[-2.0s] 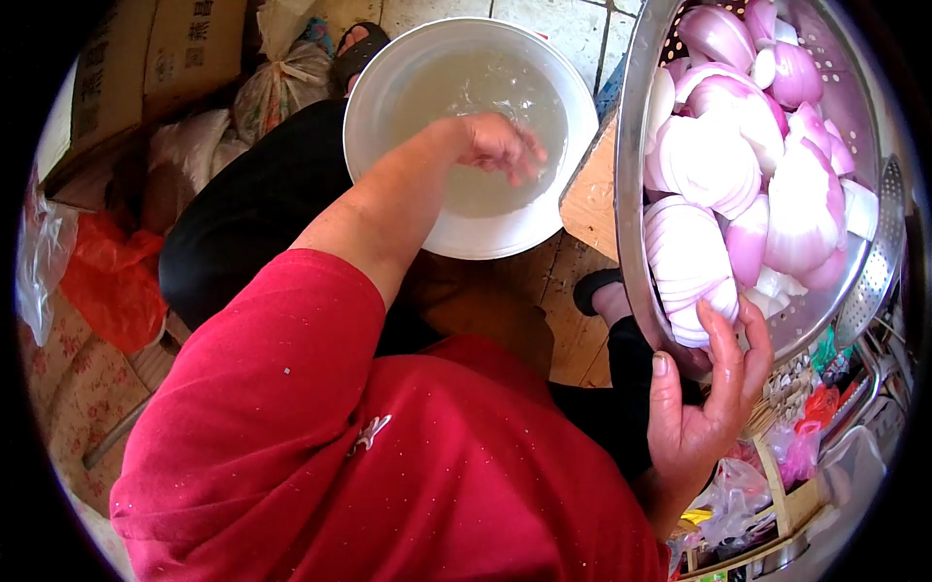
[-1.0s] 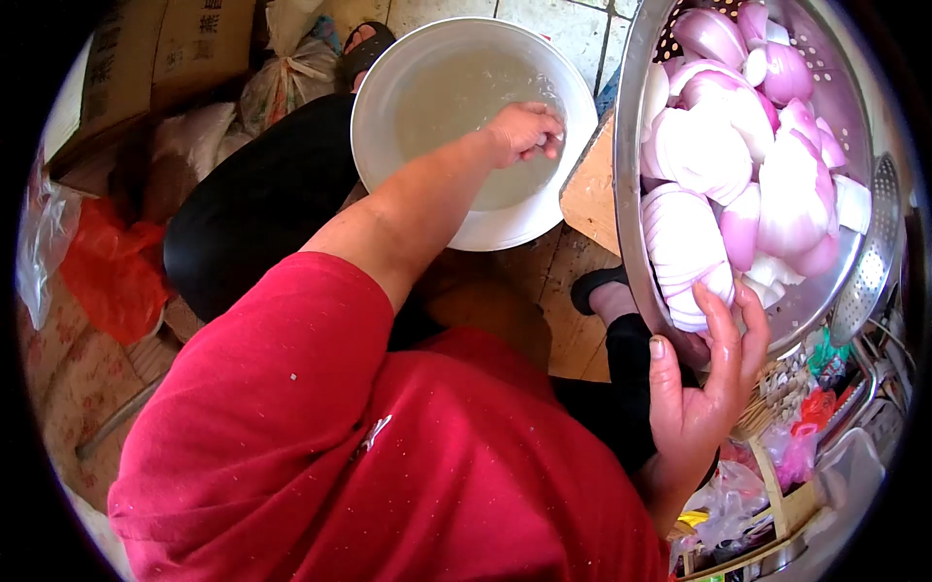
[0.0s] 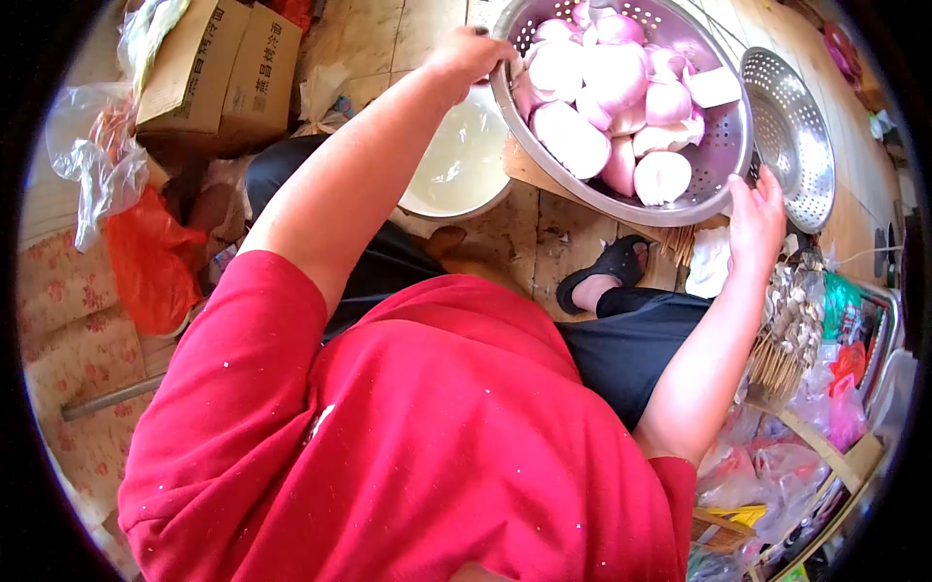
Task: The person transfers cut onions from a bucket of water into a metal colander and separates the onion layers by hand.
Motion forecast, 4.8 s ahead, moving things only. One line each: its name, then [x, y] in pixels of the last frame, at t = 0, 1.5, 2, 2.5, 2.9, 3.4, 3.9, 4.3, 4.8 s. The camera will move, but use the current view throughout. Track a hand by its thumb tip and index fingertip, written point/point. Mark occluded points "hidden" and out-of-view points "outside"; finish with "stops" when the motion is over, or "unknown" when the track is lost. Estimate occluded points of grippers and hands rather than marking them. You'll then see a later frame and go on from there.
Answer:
metal colander of cut onions: [623, 99] [406, 120] [404, 116] [402, 120] [401, 114] [406, 116] [402, 125] [400, 126] [398, 132]
left hand: [514, 51]/[506, 42] [302, 159]/[302, 147] [302, 158]/[302, 154] [301, 158]/[298, 152] [300, 148]/[298, 140] [302, 149]/[305, 145] [304, 153]/[309, 149] stops
right hand: [734, 174]/[760, 168] [511, 143]/[534, 111] [482, 225]/[491, 233] [458, 198]/[454, 198] [465, 186]/[459, 187] [628, 127]/[636, 121] [529, 73]/[523, 69] [668, 51]/[663, 51] [540, 48]/[516, 54]

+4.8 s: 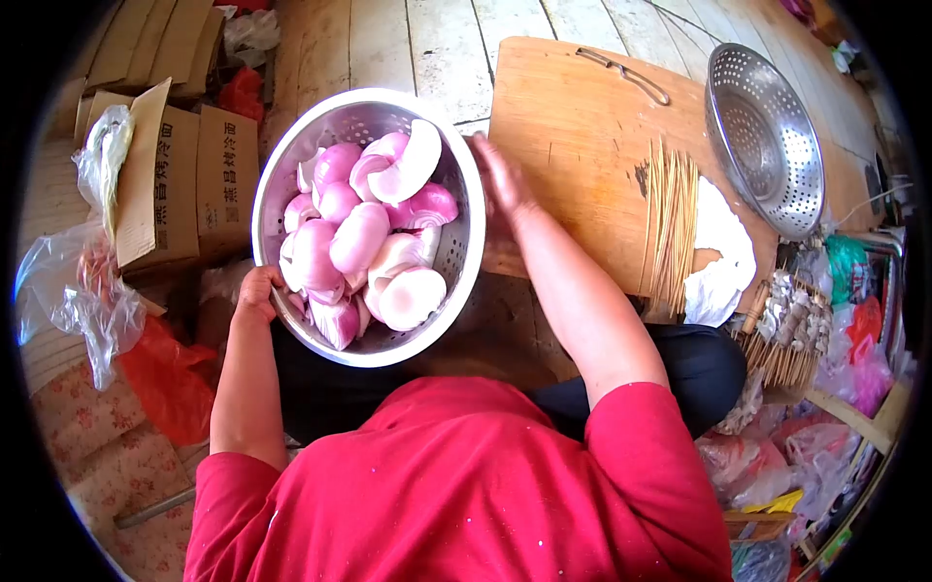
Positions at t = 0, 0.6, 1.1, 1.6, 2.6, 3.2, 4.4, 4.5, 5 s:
metal colander of cut onions: [368, 227] [370, 230] [375, 222] [379, 216] [371, 220] [376, 214] [377, 208] [371, 213] [371, 213]
low wooden stool: [473, 364] [473, 364] [473, 364] [473, 364] [473, 364] [473, 364] [473, 364] [473, 364] [434, 378]
left hand: [279, 277]/[281, 275] [280, 277]/[282, 274] [280, 275]/[280, 273] [281, 270]/[277, 272] [270, 262]/[270, 260] [276, 260]/[276, 262] [261, 270]/[243, 252] [266, 274]/[253, 251] [292, 248]/[297, 214]
right hand: [481, 127]/[460, 133] [558, 53]/[559, 47] [540, 131]/[523, 130] [492, 242]/[480, 234] [430, 281]/[428, 272] [453, 293]/[445, 272] [476, 325]/[483, 305] [466, 351]/[473, 326] [456, 373]/[471, 345]

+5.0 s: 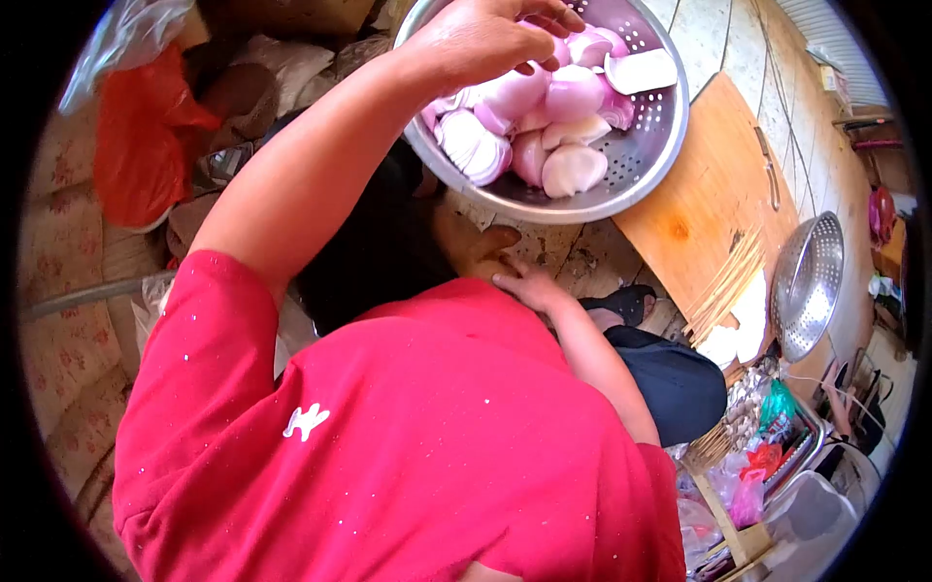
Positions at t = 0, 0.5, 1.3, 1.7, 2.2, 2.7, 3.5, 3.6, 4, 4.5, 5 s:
large red onion half: [511, 90] [511, 90] [513, 72] [516, 64] [508, 75] [525, 31] [583, 24] [583, 13] [591, 18] [598, 26] [596, 40]
low wooden stool: [488, 272] [450, 273] [468, 272] stops
left hand: [549, 47]/[569, 27] outside [515, 95]/[523, 52] [513, 93]/[540, 35] [512, 83]/[517, 34] outside [584, 42]/[594, 11] [590, 24]/[590, 2] [584, 41]/outside [587, 51]/outside [585, 65]/outside
right hand: [493, 278]/[509, 259] [471, 240]/[466, 228] [497, 294]/[506, 273] [623, 312]/[638, 286] [683, 305]/[694, 281] [654, 293]/[668, 265] [612, 51]/[615, 29] [620, 41]/[627, 18] [621, 23]/[627, 13] [601, 25]/[597, 22] [605, 43]/[590, 39]

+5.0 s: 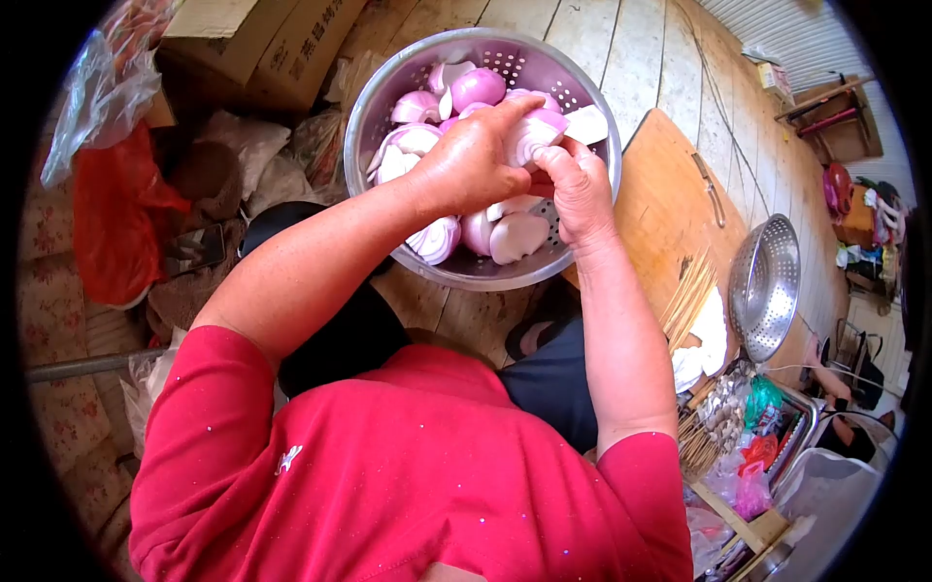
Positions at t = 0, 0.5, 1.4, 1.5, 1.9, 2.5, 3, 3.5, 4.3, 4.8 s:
large red onion half: [533, 137] [513, 110] [524, 135] [523, 136] [519, 142] [504, 101] [506, 94] [481, 50] [512, 103] [492, 84]
left hand: [523, 171]/[543, 98] [501, 131]/[515, 85] [515, 121]/[527, 141] [517, 123]/[524, 147] [528, 128]/[532, 144] [483, 121]/[496, 73] [482, 111]/[498, 77] [458, 61]/[479, 41] [482, 115]/[516, 86] [466, 90]/[480, 81]
right hand: [540, 146]/[528, 136] [583, 148]/[550, 122] [543, 172]/[549, 152] [537, 178]/[543, 159] [578, 153]/[572, 145] [559, 140]/[557, 139] [563, 190]/[567, 186] [551, 148]/[554, 135] [502, 144]/[504, 125] [553, 97]/[564, 83]

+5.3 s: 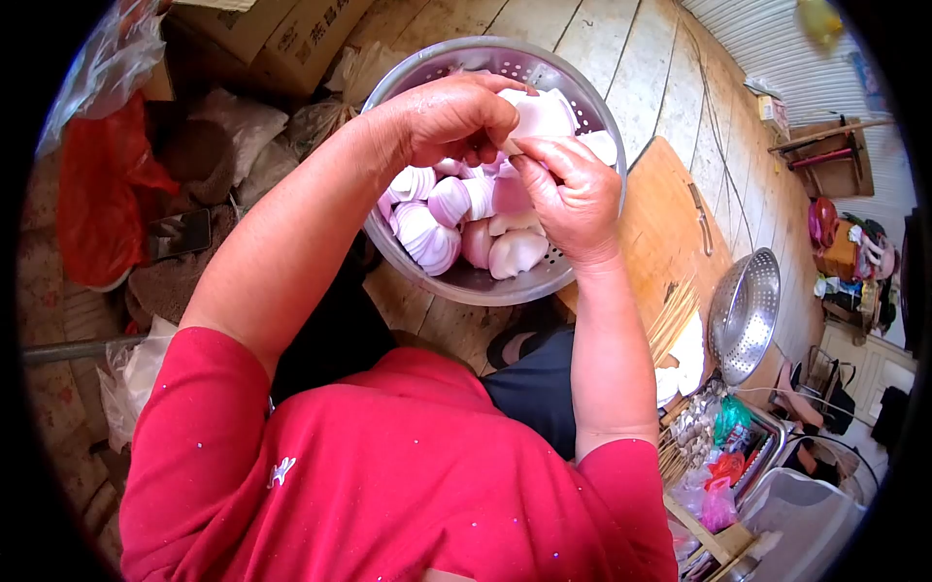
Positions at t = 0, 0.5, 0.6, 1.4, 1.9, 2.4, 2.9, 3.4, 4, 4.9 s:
large red onion half: [536, 119] [518, 112] [515, 99] [532, 117] [489, 76] [483, 83] stops
sliced red onion half: [513, 192] [513, 192] [513, 192] [513, 192] [513, 192] [513, 192] [532, 183] [555, 184] [567, 178] [585, 169]
left hand: [503, 133]/[536, 105] [496, 123]/[521, 94] [490, 115]/[510, 85] [491, 148]/[528, 107] [491, 100]/[482, 65] [479, 90]/[466, 41] [515, 212]/[522, 152] [544, 205]/[579, 148] [565, 156]/[569, 166] [586, 203]/[586, 146]
right hand: [520, 159]/[523, 141] [569, 125]/[561, 118] [603, 113]/[590, 107] [516, 159]/[510, 142] [613, 111]/[602, 96] [581, 139]/[583, 128] [553, 197]/[558, 180] [555, 182]/[553, 160] [586, 191]/[594, 150] [598, 177]/[588, 161]

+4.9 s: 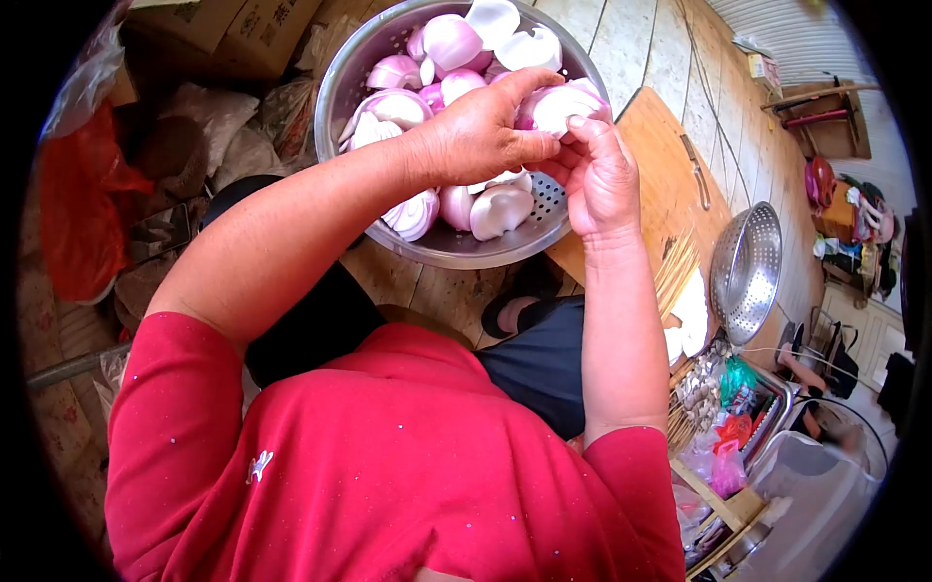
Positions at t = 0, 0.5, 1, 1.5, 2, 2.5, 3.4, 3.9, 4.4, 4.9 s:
sliced red onion half: [564, 112] [545, 93] [535, 73] [554, 117] [502, 115] [457, 92] [460, 98] [474, 88] [476, 89] [484, 81]
left hand: [566, 145]/[562, 86] [537, 84]/[539, 85] [514, 58]/[520, 67] [526, 118]/[544, 94] [492, 119]/[513, 108] [465, 100]/[470, 104] [454, 108]/[470, 92] [475, 100]/[481, 107] [479, 105]/[488, 109] [473, 90]/[492, 72]
right hand: [578, 118]/[566, 103] [597, 131]/[561, 94] [581, 134]/[583, 114] [541, 151]/[545, 129] [513, 147]/[512, 133] [527, 88]/[523, 81] [536, 93]/[533, 82] [494, 133]/[493, 105] [512, 110]/[510, 97] [545, 96]/[555, 69]

